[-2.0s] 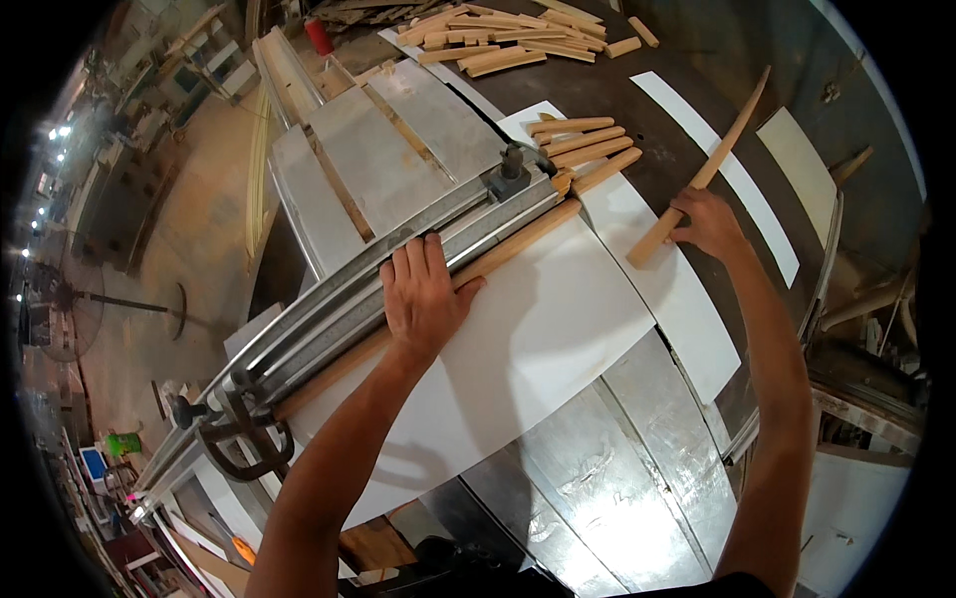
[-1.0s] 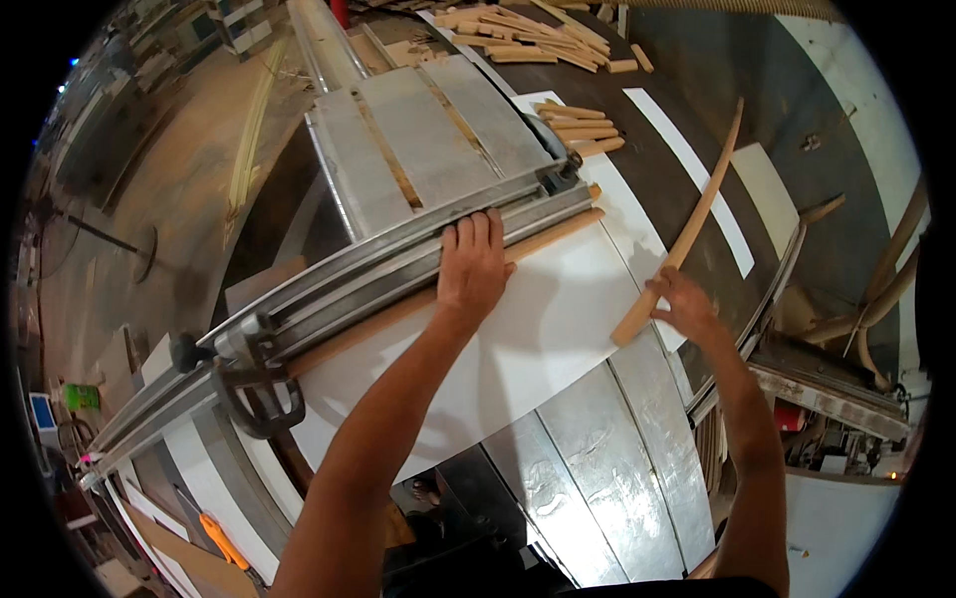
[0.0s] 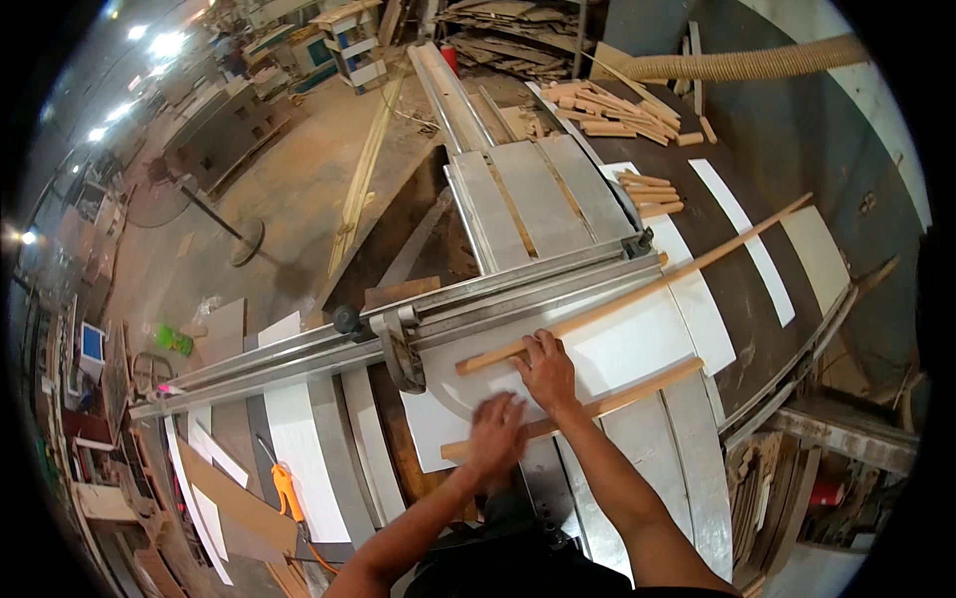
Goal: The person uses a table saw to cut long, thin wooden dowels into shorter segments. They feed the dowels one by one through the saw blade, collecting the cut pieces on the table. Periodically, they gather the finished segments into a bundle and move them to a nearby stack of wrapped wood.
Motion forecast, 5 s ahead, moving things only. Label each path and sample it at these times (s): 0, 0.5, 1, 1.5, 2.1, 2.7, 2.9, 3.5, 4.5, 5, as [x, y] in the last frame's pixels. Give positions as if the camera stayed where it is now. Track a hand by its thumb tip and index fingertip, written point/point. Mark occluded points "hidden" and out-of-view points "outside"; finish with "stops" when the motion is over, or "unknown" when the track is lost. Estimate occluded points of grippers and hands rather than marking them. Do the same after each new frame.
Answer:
rounded wooden strip: [650, 287] [636, 289] [636, 289] [632, 290] [600, 306] [623, 287] [623, 286] [619, 285] [545, 312] [543, 308]
metal sliding saw table with crosscut fence: [515, 299] [515, 299] [515, 299] [515, 299] [514, 303] [525, 291] [525, 287] stops
left hand: [526, 427]/[521, 397] [509, 345]/[491, 299] [507, 339]/[488, 301] [521, 335]/[504, 296] [546, 327]/[523, 288] [621, 292]/[606, 254] [618, 292]/[604, 253] stops
right hand: [518, 359]/[534, 338] [577, 311]/[583, 314] [550, 319]/[564, 317] [601, 324]/[605, 317] [700, 272]/[697, 257] [692, 267]/[694, 249] [696, 262]/[697, 246] [697, 259]/[698, 245] [698, 259]/[699, 248] [705, 273]/[709, 254]

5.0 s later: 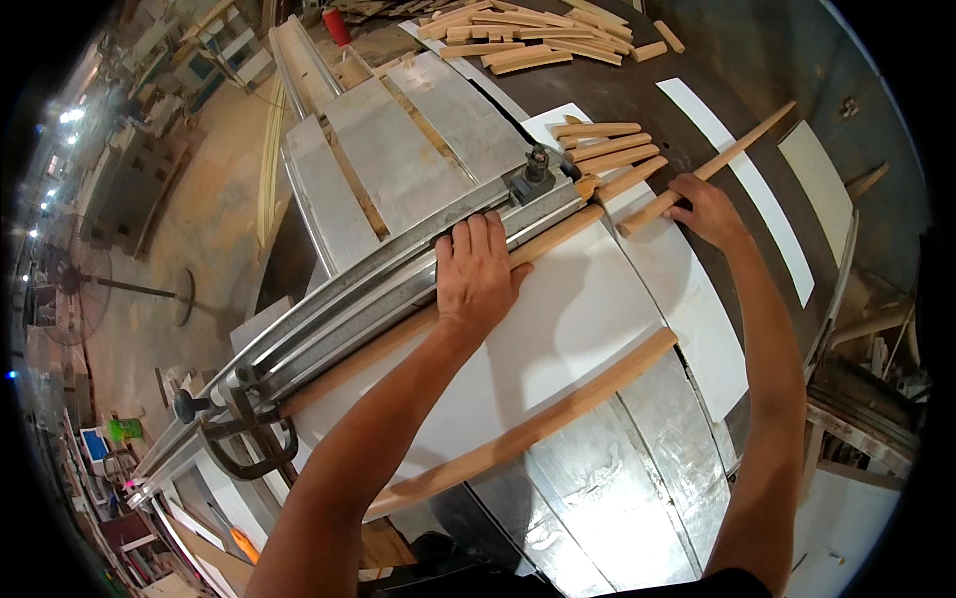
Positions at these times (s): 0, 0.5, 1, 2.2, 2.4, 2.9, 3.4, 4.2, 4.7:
rounded wooden strip: [526, 434] [526, 434] [526, 434] [515, 456] [511, 464] [524, 460] stops
rounded wooden strip: [442, 306] [441, 308] [444, 311] [513, 434] [506, 444] [518, 441] stops
rounded wooden strip: [710, 167] [727, 190] [726, 219] [576, 246] [572, 249] [521, 277] [507, 281] [529, 270] [533, 267]
metal sliding saw table with crosscut fence: [418, 277] [418, 278] [420, 282] [395, 303] [395, 303] [395, 303] [395, 303] [416, 284] [422, 277]
left hand: [525, 269]/[492, 217] [529, 267]/[493, 215] [535, 268]/[498, 215] [502, 483]/[502, 443] [493, 479]/[484, 435] [398, 422]/[384, 388] [467, 315]/[444, 260] [513, 294]/[489, 234] [509, 290]/[486, 231]
right hand: [673, 212]/[674, 185] [699, 265]/[696, 226] [694, 306]/[693, 264] [472, 321]/[492, 311] [505, 285]/[518, 294] [441, 322]/[452, 330] [407, 348]/[418, 346] [667, 211]/[664, 185] [660, 204]/[662, 192]

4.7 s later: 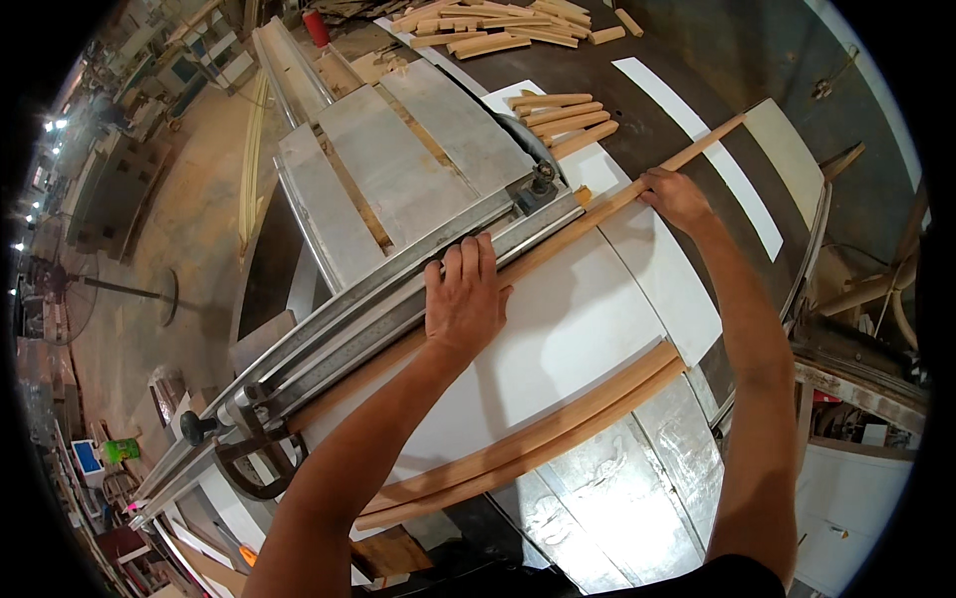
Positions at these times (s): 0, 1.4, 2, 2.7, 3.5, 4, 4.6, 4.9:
rounded wooden strip: [526, 265] [441, 313] [438, 312] [437, 315] [469, 362] [501, 415] [502, 432] [510, 422]
rounded wooden strip: hidden [672, 164] [685, 179] [701, 203] [634, 328] [511, 303] [500, 288] [443, 324]
metal sliding saw table with crosscut fence: [418, 281] [415, 280] [413, 282] [410, 287] [383, 311] stops
left hand: [505, 289]/[481, 234] [499, 291]/[476, 236] [498, 285]/[478, 232] [500, 283]/[480, 232] [509, 427]/[469, 365] [498, 480]/[478, 443] [458, 479]/[429, 437] [384, 370]/[347, 324]
right hand: [643, 198]/[645, 185] [641, 195]/[645, 183] [656, 208]/[659, 190] [685, 252]/[679, 225] [574, 388]/[580, 350] [469, 325]/[498, 305] [499, 279]/[513, 278] [454, 302]/[469, 305]

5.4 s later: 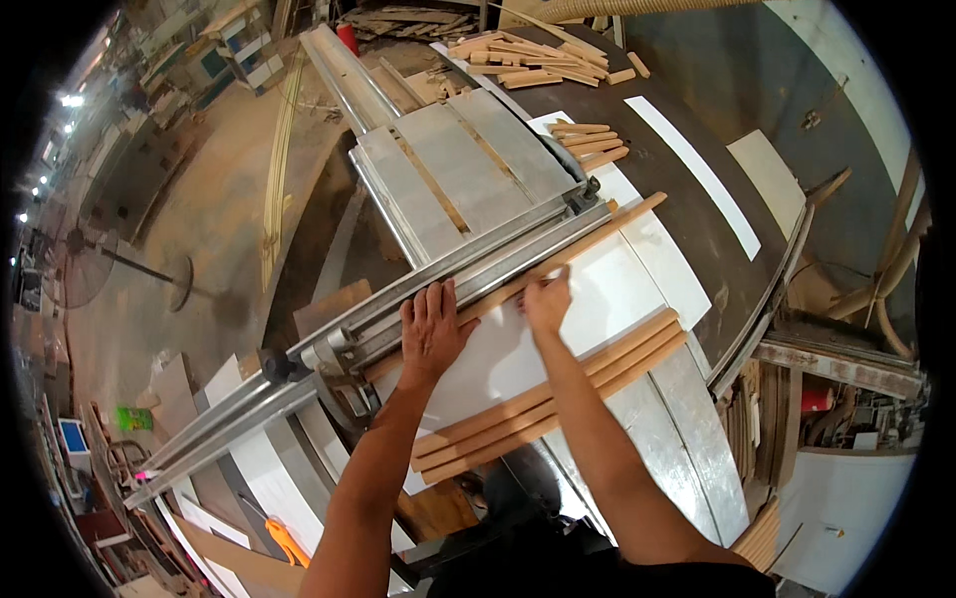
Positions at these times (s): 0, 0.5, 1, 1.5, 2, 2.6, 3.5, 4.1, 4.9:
rounded wooden strip: [560, 417] [560, 417] [560, 417] [560, 417] [560, 417] [560, 417] [560, 417] [560, 417] [656, 521]
rounded wooden strip: [556, 404] [556, 404] [556, 404] [556, 404] [556, 404] [556, 404] [556, 404] [556, 404] [653, 514]
rounded wooden strip: [550, 389] [550, 389] [550, 389] [550, 389] [550, 389] [550, 389] [550, 389] [550, 389] [650, 505]
rounded wooden strip: [520, 284] [525, 278] [522, 274] [514, 276] [487, 285] [488, 288] [490, 310] [522, 338] [647, 499]
metal sliding saw table with crosscut fence: [463, 278] [475, 268] [476, 266] [479, 268] [485, 266] [481, 285] [443, 356] [565, 488] [565, 488]
left hand: [476, 323]/[450, 280] [477, 316]/[445, 280] [470, 314]/[439, 280] [467, 314]/[435, 279] [467, 309]/[436, 281] [470, 308]/[442, 279] [514, 366]/[477, 316] [512, 381]/[477, 326] [637, 534]/[633, 500]
right hand: [535, 273]/[564, 266] [558, 249]/[570, 253] [553, 246]/[562, 252] [550, 245]/[569, 244] [540, 243]/[569, 240] [550, 238]/[551, 250] [585, 399]/[601, 377] [598, 562]/[611, 547] [602, 593]/[612, 578]

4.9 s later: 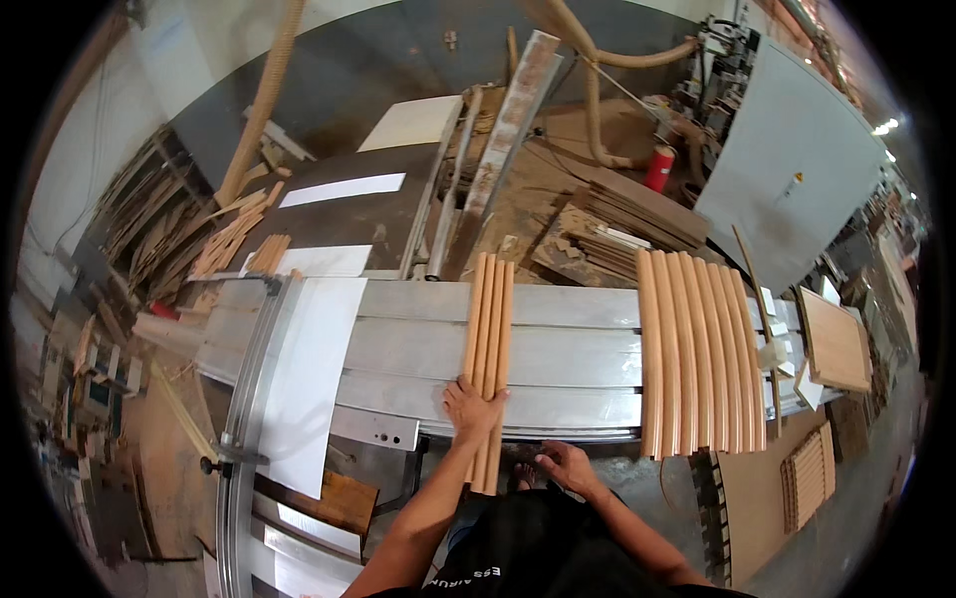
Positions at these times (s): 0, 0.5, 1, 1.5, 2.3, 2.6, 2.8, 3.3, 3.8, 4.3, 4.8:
rounded wooden strip: [502, 374] [566, 384] [566, 383] [552, 380] [567, 381] [566, 380] [590, 371] [641, 359] [624, 352] [618, 356] hidden
rounded wooden strip: [491, 372] [554, 382] [552, 382] [549, 380] [568, 378] [567, 378] [591, 368] [642, 357] [623, 349] [615, 355] hidden
rounded wooden strip: [480, 371] [542, 381] [540, 381] [531, 379] [541, 389] [542, 387] [568, 378] [618, 361] [602, 353] [603, 356] hidden
rounded wooden strip: [468, 369] [529, 379] [522, 380] [525, 379] [541, 387] [543, 384] [569, 375] [619, 357] [603, 350] [599, 355] hidden
left hand: [503, 396]/[461, 380] [542, 451]/[518, 438] [537, 454]/[527, 449] [540, 445]/[542, 450] [527, 440]/[526, 436] [552, 397]/[541, 378] [581, 386]/[570, 368] [621, 364]/[614, 349] [599, 376]/[596, 360] [540, 508]/[537, 506] outside
right hand: [536, 459]/[545, 442] [569, 459]/[563, 451] [567, 450]/[562, 449] [554, 450]/[568, 429] [621, 477]/[609, 472] [611, 473]/[596, 472] [613, 462]/[596, 463] [616, 467]/[613, 457] [596, 474]/[597, 449] [570, 493]/[560, 484] [518, 512]/[517, 508]

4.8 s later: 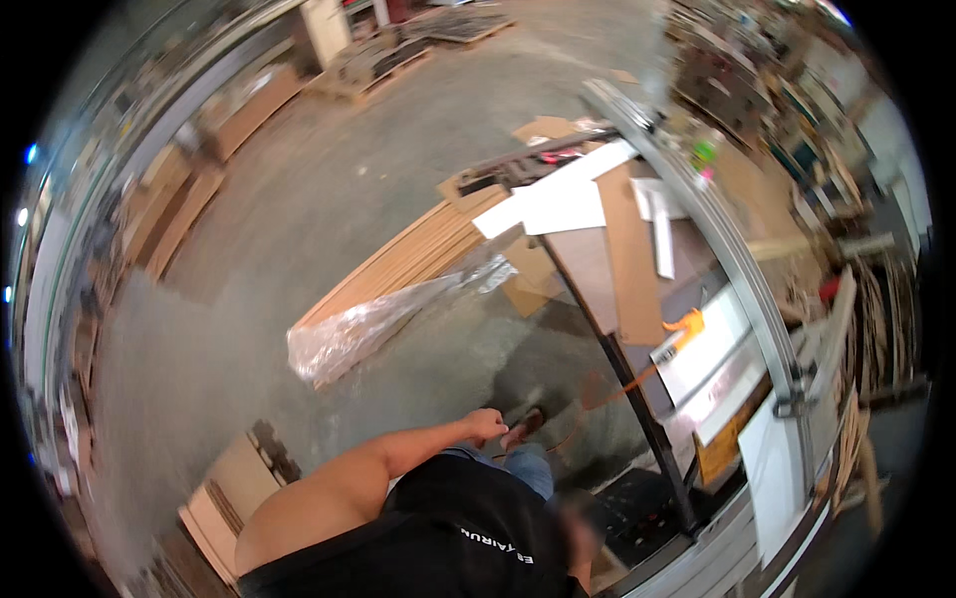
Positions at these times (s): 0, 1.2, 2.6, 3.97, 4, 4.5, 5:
long wooden molding strips: hidden hidden [420, 302] [427, 260] [428, 261] [435, 270] [391, 290]
left hand: [509, 428]/[501, 428] [329, 349]/[330, 355] [372, 349]/[365, 345] [335, 356]/[329, 349] [334, 358]/[328, 349] [331, 362]/[326, 352] [347, 343]/[343, 342]
right hand: [558, 508]/[557, 506] [523, 394]/[524, 401] [419, 283]/[426, 290] [407, 263]/[414, 263] [407, 263]/[414, 263] [408, 262]/[414, 266] [378, 295]/[383, 281]

